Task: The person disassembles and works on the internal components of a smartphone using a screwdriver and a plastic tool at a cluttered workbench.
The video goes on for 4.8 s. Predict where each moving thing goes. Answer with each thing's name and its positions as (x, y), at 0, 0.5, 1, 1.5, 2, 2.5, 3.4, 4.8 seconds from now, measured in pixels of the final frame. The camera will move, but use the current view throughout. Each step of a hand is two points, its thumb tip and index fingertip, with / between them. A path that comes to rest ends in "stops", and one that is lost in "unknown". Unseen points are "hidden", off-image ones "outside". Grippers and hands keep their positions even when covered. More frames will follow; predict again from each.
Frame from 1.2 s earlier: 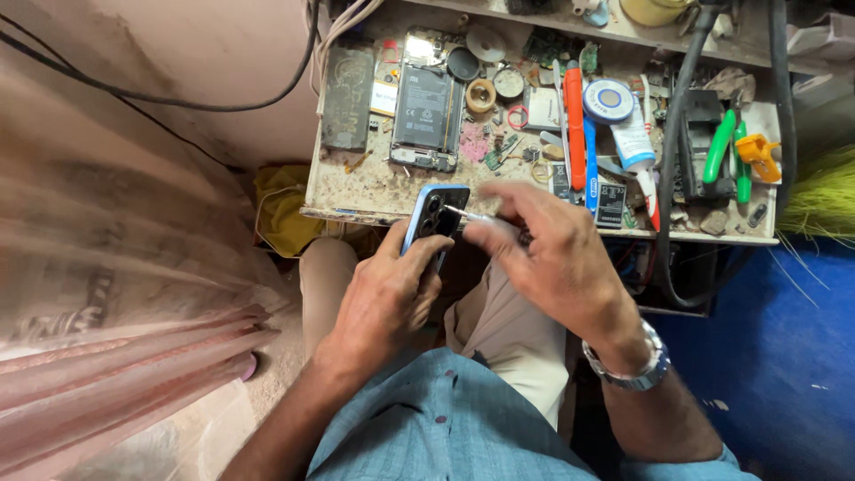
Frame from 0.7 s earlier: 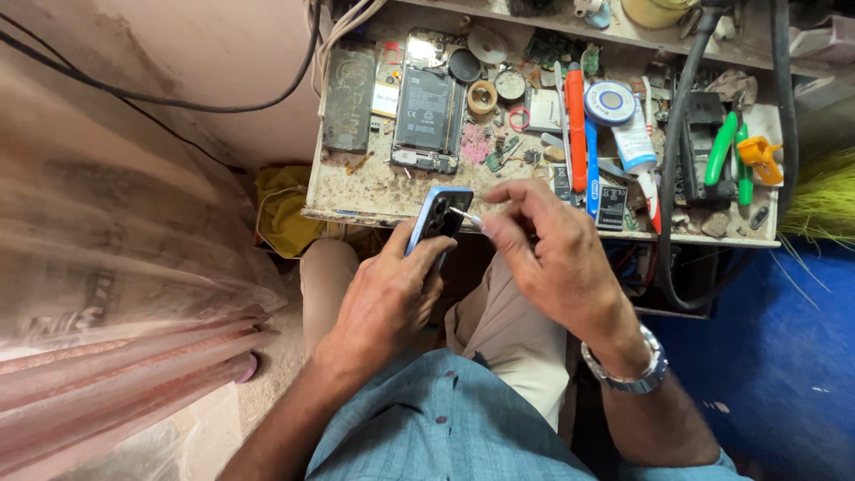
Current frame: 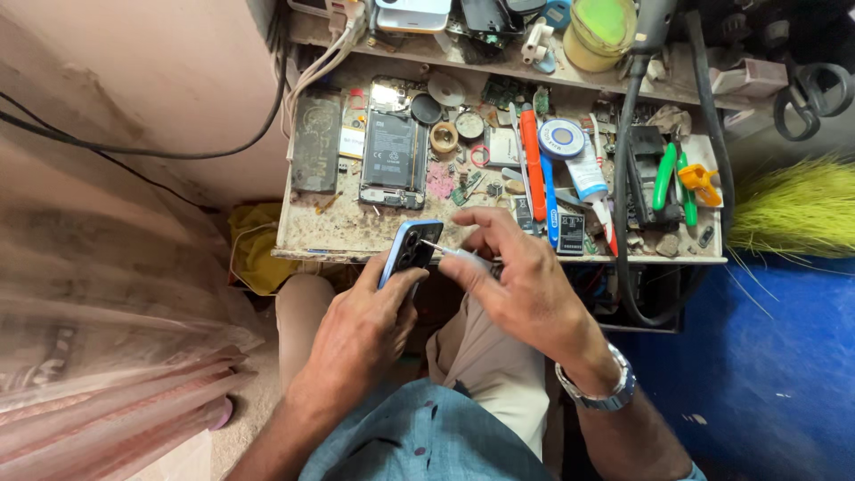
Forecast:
blue smartphone with back cover removed: (407, 261) (375, 295) (368, 307) (364, 313) (372, 312) stops
silver precision screwdriver: (466, 258) (494, 174) (504, 183) stops
light blue handheld rotary tool: (557, 13) (557, 13) (557, 13) outside outside outside hidden (750, 149)
left hand: (410, 308)/(422, 271) (381, 288)/(383, 254) (374, 300)/(375, 271) (371, 307)/(375, 282) (378, 308)/(383, 284) (380, 305)/(386, 283) (382, 304)/(388, 285) (377, 297)/(354, 244)
right hand: (451, 262)/(458, 227) (495, 181)/(502, 165) unknown

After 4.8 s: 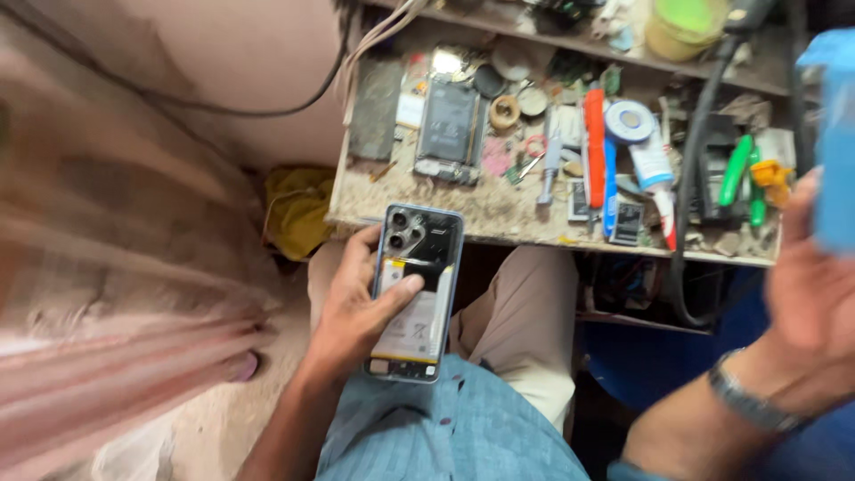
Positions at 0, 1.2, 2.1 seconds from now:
blue smartphone with back cover removed: (414, 294) (418, 425) (405, 425)
light blue handheld rotary tool: (835, 147) (504, 463) (480, 443)
left hand: (417, 280)/(395, 224) (389, 451)/(443, 367) (377, 473)/(423, 368)
right hand: outside (511, 454)/(503, 399) (481, 448)/(477, 402)

